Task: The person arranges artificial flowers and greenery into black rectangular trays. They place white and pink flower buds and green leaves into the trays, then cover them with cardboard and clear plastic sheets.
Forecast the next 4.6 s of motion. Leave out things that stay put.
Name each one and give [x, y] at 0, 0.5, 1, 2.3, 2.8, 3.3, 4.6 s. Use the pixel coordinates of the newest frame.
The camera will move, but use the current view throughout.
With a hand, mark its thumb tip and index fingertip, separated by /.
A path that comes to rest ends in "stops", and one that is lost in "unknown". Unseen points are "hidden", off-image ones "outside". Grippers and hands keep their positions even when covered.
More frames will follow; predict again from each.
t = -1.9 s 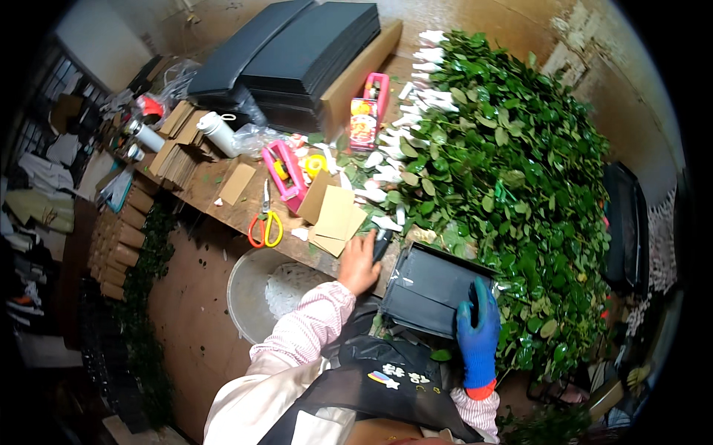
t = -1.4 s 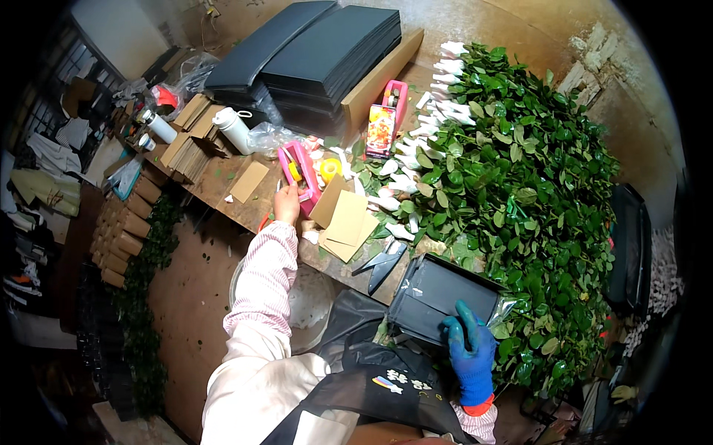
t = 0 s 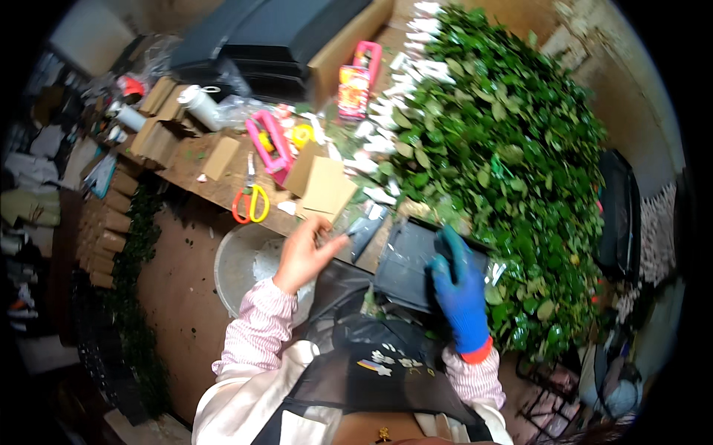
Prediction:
rose bouquet in black wrap: [429, 267] [441, 258] [441, 258] [416, 266] [514, 308] [514, 308] [491, 440]
left hand: [342, 239]/[325, 233] [282, 188]/[291, 197] [273, 184]/[283, 193] [494, 250]/[511, 238] [339, 227]/[342, 218] [369, 232]/[388, 238] [449, 426]/[487, 402]
right hand: [436, 266]/[444, 233] [351, 253]/[345, 239] [309, 245]/[313, 242] [424, 303]/[424, 300] [379, 321]/[378, 289] [392, 319]/[412, 306] outside/[480, 433]

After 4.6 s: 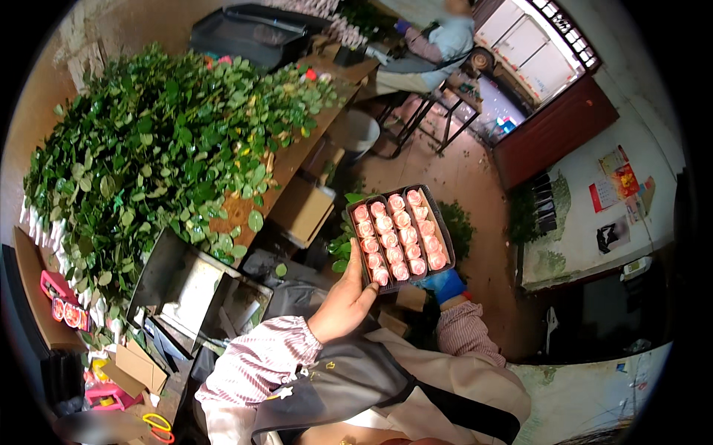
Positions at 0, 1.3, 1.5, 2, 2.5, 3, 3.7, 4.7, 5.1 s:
rose bouquet in black wrap: [400, 237] [349, 258] [346, 265] [337, 267] [404, 241] [452, 248] [432, 251] stops
left hand: [374, 286]/[352, 237] [336, 269]/[327, 250] [332, 273]/[318, 259] [316, 273]/[308, 251] [259, 315]/[256, 301] [273, 316]/[269, 299] [279, 299]/[275, 286] [105, 121]/[168, 125] [148, 148]/[135, 151]
right hand: [437, 229]/[415, 228] [372, 246]/[358, 249] [367, 250]/[354, 253] [383, 266]/[373, 265] [427, 247]/[423, 249] [443, 256]/[445, 258] [329, 275]/[332, 273] [331, 284]/[328, 283] [329, 277]/[328, 275]

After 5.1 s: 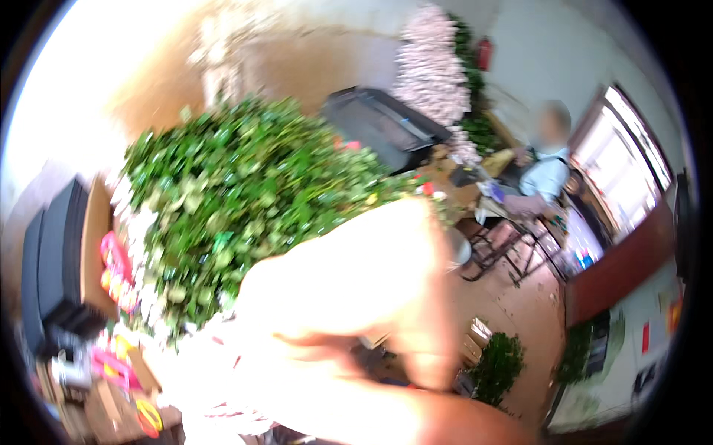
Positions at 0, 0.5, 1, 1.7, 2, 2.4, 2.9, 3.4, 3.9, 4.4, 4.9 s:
black corrugated sheet: [32, 278] [32, 278] [32, 278] [32, 278] [32, 278] hidden hidden hidden [111, 243] [315, 247] [306, 347]
left hand: [446, 420]/[399, 380] [446, 427]/[423, 397] [97, 407]/[105, 394] [138, 336]/[130, 334] [56, 332]/[44, 330] [44, 328]/[44, 330] [36, 326]/[30, 321] [35, 318]/[33, 317] [149, 299]/[127, 310] [160, 342]/[160, 331] [241, 383]/[272, 408]
right hand: [379, 378]/[378, 376] [379, 372]/[379, 369] [390, 378]/[389, 374] [270, 397]/[252, 379] [287, 386]/[265, 379] [300, 383]/[276, 381] [280, 389]/[258, 375] [289, 385]/[267, 381] [194, 307]/[179, 249] [419, 200]/[421, 155] [267, 305]/[260, 300]

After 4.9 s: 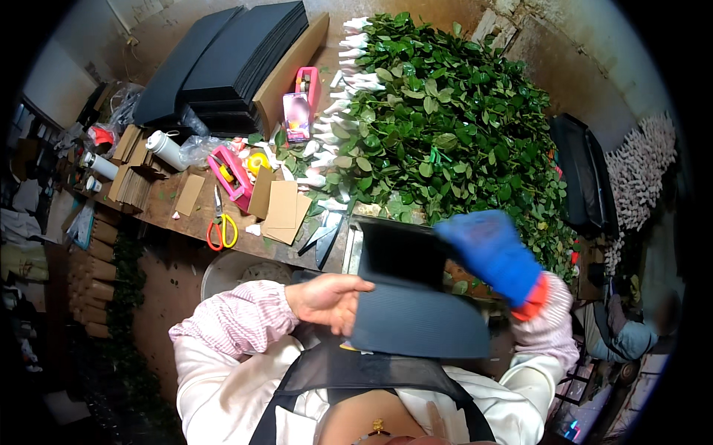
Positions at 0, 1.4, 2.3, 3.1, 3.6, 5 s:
black corrugated sheet: [410, 284] [397, 255] [397, 279] [386, 278] [398, 265] [391, 265]
small brown cardboard piece: [282, 205] [282, 205] [364, 259] [371, 257] [376, 255] [388, 238]
left hand: [365, 279]/[374, 318] [385, 280]/[398, 248] [385, 278]/[398, 250] [359, 272]/[365, 262] [355, 281]/[365, 263] [354, 283]/[362, 267]
right hand: [451, 241]/[452, 234] [369, 309]/[359, 279] [383, 262]/[369, 241] [378, 264]/[385, 264] [390, 313]/[390, 293] [464, 283]/[469, 283]

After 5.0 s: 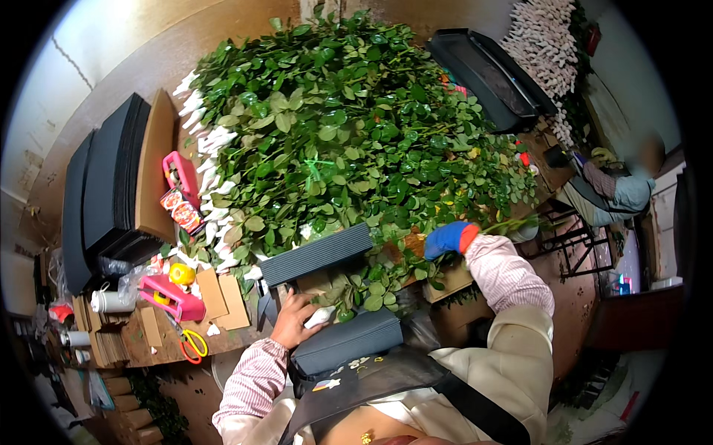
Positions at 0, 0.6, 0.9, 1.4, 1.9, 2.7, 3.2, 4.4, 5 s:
leafy rose with white bud sleeve: hidden hidden [399, 215] [382, 157] [402, 288] [396, 289] [396, 289] hidden hidden
leafy rose with white bud sleeve: hidden hidden hidden hidden hidden [330, 166] [347, 214] [395, 248] [395, 278]
left hand: [322, 325]/[320, 308] [321, 316]/[316, 303] [322, 314]/[318, 303] [324, 308]/[322, 297] [324, 310]/[324, 300] [327, 319]/[329, 308] [328, 316]/[328, 308] [322, 310]/[310, 288] [327, 311]/[320, 296]
right hand: [427, 257]/[434, 253] [420, 255]/[426, 248] [407, 225]/[404, 215] [413, 164]/[403, 150] [443, 267]/[428, 264] [362, 164]/[358, 154] [388, 202]/[383, 193] [455, 216]/[427, 208] [396, 192]/[390, 183]

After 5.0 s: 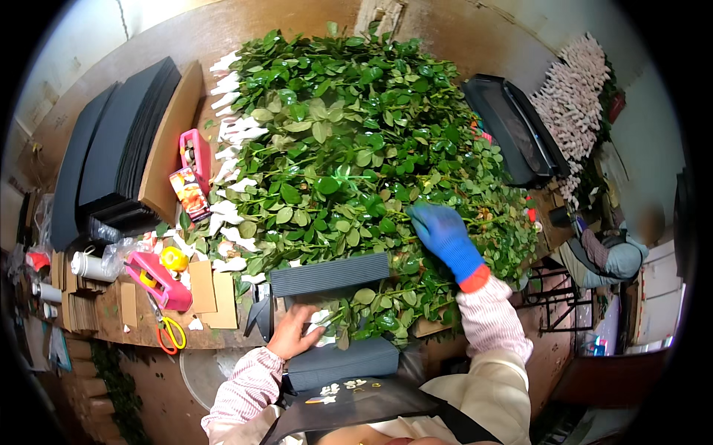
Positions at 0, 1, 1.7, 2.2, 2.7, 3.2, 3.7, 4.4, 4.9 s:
leafy rose with white bud sleeve: hidden hidden hidden [335, 215] [366, 211] [407, 302] [396, 312] hidden hidden
leafy rose with white bud sleeve: hidden hidden hidden hidden hidden [341, 173] [337, 163] [392, 286] [401, 292]
left hand: [322, 328]/[317, 311] [321, 320]/[319, 309] [321, 314]/[319, 303] [323, 315]/[320, 306] [323, 313]/[321, 303] [322, 316]/[313, 297] [325, 322]/[316, 302] [323, 317]/[314, 288] [322, 315]/[311, 292]
right hand: [417, 226]/[413, 216] [369, 215]/[370, 189] [419, 221]/[417, 199] [362, 238]/[362, 214] [465, 238]/[458, 217] [455, 286]/[452, 277] [358, 163]/[355, 147] [437, 280]/[421, 269] [352, 312]/[355, 297]

